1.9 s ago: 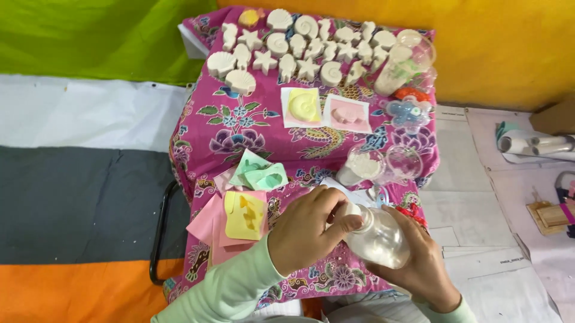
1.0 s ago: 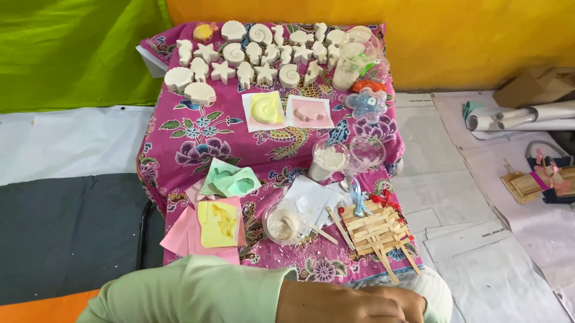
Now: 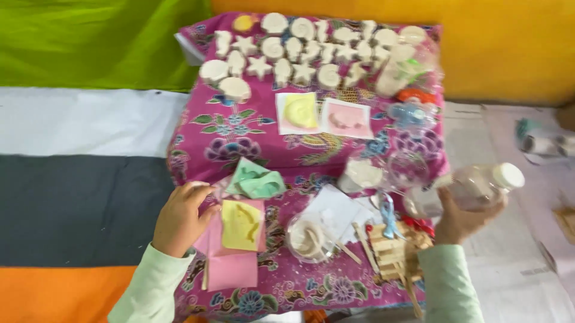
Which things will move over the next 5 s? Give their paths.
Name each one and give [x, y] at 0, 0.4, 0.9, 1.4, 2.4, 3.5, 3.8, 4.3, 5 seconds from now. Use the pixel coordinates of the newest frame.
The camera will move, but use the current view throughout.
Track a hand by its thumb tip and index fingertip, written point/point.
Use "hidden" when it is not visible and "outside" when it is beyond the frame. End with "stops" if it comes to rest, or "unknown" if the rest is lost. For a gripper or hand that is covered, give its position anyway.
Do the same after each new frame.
clear plastic bottle with white cap: [465, 190] [452, 190] [450, 188] [444, 188] stops
clear plastic cup with beige plaster paste: [311, 238] [311, 238] [311, 238] [311, 238] [306, 253] [306, 253] [307, 255] [302, 246] [299, 231]
small stirring stick: hidden hidden hidden hidden [308, 257] [306, 255] [308, 252] [305, 252] [303, 233]
left hand: [216, 210]/[215, 189] [201, 213]/[185, 196] [191, 209]/[189, 203] [288, 271]/[259, 200] [318, 270]/[301, 228] [320, 269]/[299, 231] [320, 269]/[299, 232] [317, 260]/[295, 225] [319, 240]/[292, 215]
right hand: [440, 193]/[500, 186] [431, 197]/[489, 187] [432, 202]/[480, 186] [319, 286]/[332, 245] [317, 273]/[311, 267] [313, 261]/[315, 260] [314, 261]/[314, 257] [316, 263]/[308, 256] [316, 238]/[314, 236]

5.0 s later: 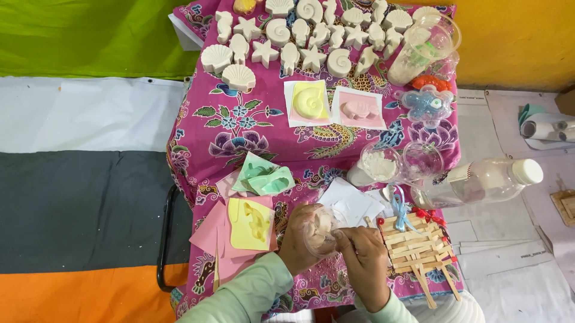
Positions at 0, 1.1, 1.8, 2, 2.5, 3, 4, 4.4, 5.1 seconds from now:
clear plastic cup with beige plaster paste: [318, 230] [323, 231] [323, 231] [322, 232] [322, 229] [323, 230] [321, 232] [328, 224] [352, 205]
small stirring stick: [323, 232] [324, 239] [325, 232] [323, 228] [320, 229] [324, 238] [323, 241] [331, 232] [355, 203]
left hand: [338, 238]/[313, 214] [341, 245]/[315, 212] [338, 246]/[317, 212] [338, 243]/[318, 211] [339, 243]/[315, 209] [339, 246]/[319, 211] [340, 249]/[317, 211] [344, 251]/[329, 191] [342, 222]/[379, 165]
right hand: [337, 237]/[335, 235] [335, 249]/[332, 247] [331, 236]/[330, 236] [328, 228]/[327, 226] [325, 232]/[327, 232] [338, 251]/[332, 249] [334, 247]/[330, 248] [338, 237]/[340, 237] [374, 187]/[363, 188]

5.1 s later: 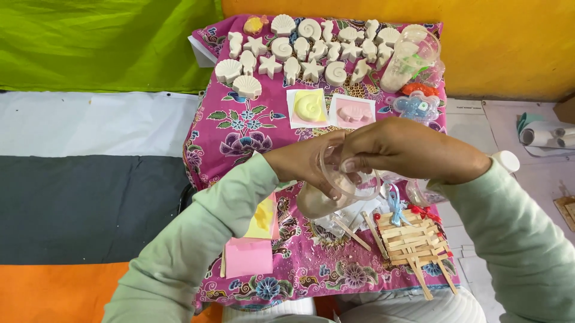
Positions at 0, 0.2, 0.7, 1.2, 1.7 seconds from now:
clear plastic cup with beige plaster paste: [338, 181] [340, 184] [350, 164] [323, 200] [317, 225]
small stirring stick: [340, 178] [342, 177] [350, 153] [318, 208] [318, 231]
left hand: [330, 197]/[362, 150] [335, 202]/[366, 156] [346, 197]/[354, 134] [336, 227]/[318, 175] [335, 244]/[311, 201]
right hand: [354, 163]/[346, 165] [351, 162]/[350, 172] [368, 135]/[359, 147] [335, 218]/[332, 214] [332, 239]/[326, 234]

